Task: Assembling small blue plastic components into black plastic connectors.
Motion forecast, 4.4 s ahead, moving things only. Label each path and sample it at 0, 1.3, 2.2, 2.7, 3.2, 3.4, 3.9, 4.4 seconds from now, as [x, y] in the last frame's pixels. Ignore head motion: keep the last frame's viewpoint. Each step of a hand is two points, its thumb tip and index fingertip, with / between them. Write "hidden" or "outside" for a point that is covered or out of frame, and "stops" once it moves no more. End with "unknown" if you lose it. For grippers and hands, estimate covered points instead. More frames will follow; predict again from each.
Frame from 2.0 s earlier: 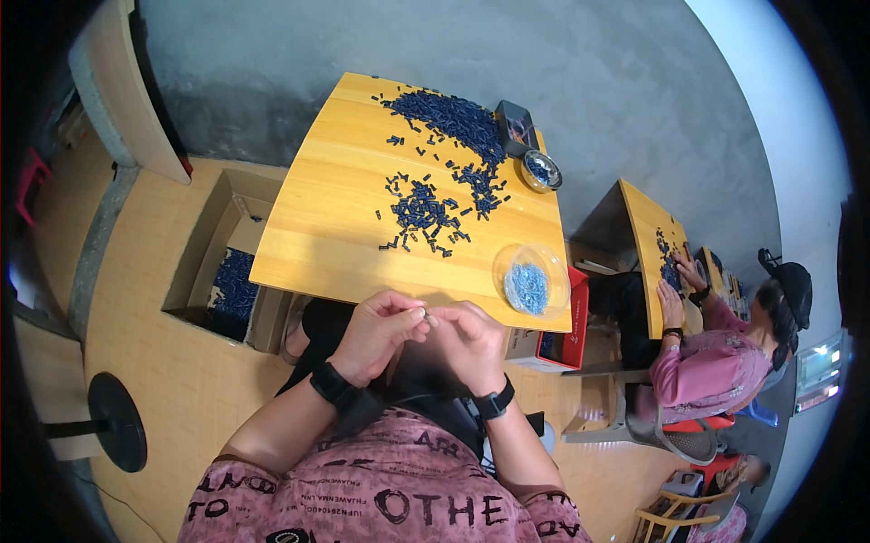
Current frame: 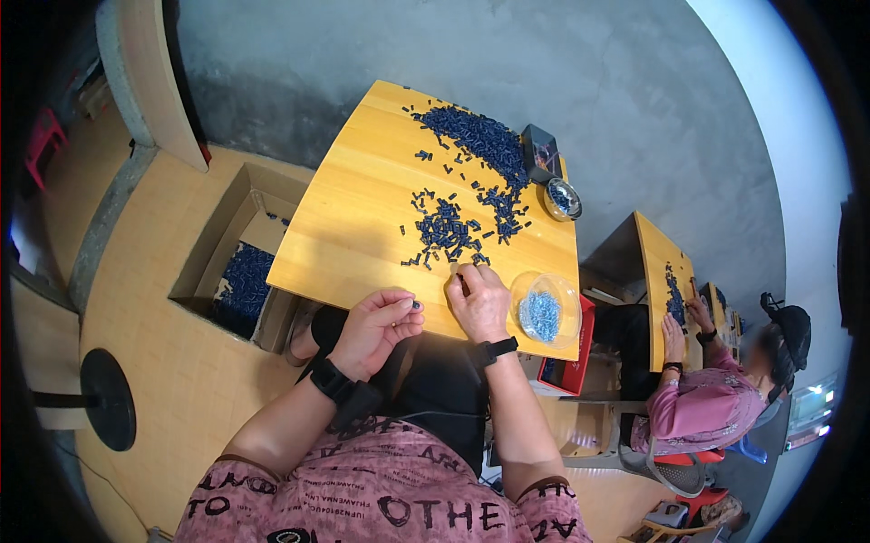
small black connector with blue insert: [415, 305] hidden [465, 343] [473, 353] [472, 356] [471, 358] [465, 366] [459, 353]
small black plastic connector: hidden hidden [479, 361] [478, 371] [474, 370] [473, 371] [465, 376] [467, 362]
left hand: [404, 302]/[409, 297] [402, 305]/[407, 296] [451, 340]/[459, 326] [459, 352]/[467, 340] [458, 354]/[465, 341] [458, 356]/[463, 347] [455, 363]/[459, 359] [450, 349]/[458, 342]
right hand: [459, 277]/[461, 278] [465, 278]/[465, 274] [481, 380]/[488, 358] [479, 383]/[486, 367] [475, 383]/[481, 372] [471, 384]/[479, 375] [464, 383]/[483, 373] [461, 367]/[487, 353]

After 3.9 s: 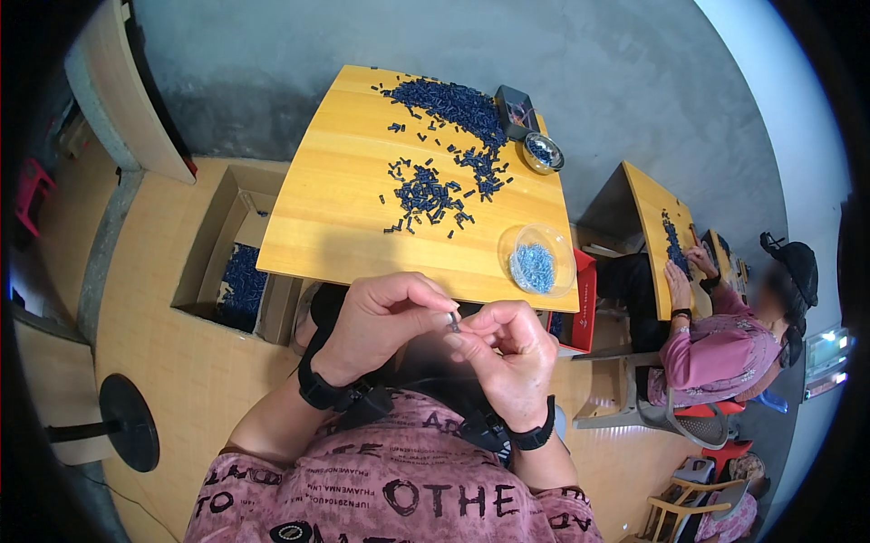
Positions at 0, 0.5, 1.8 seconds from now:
left hand: [442, 317]/[445, 311] [436, 303]/[444, 294] [422, 267]/[420, 252]
right hand: [455, 336]/[473, 324] [450, 320]/[472, 302] [426, 276]/[420, 253]

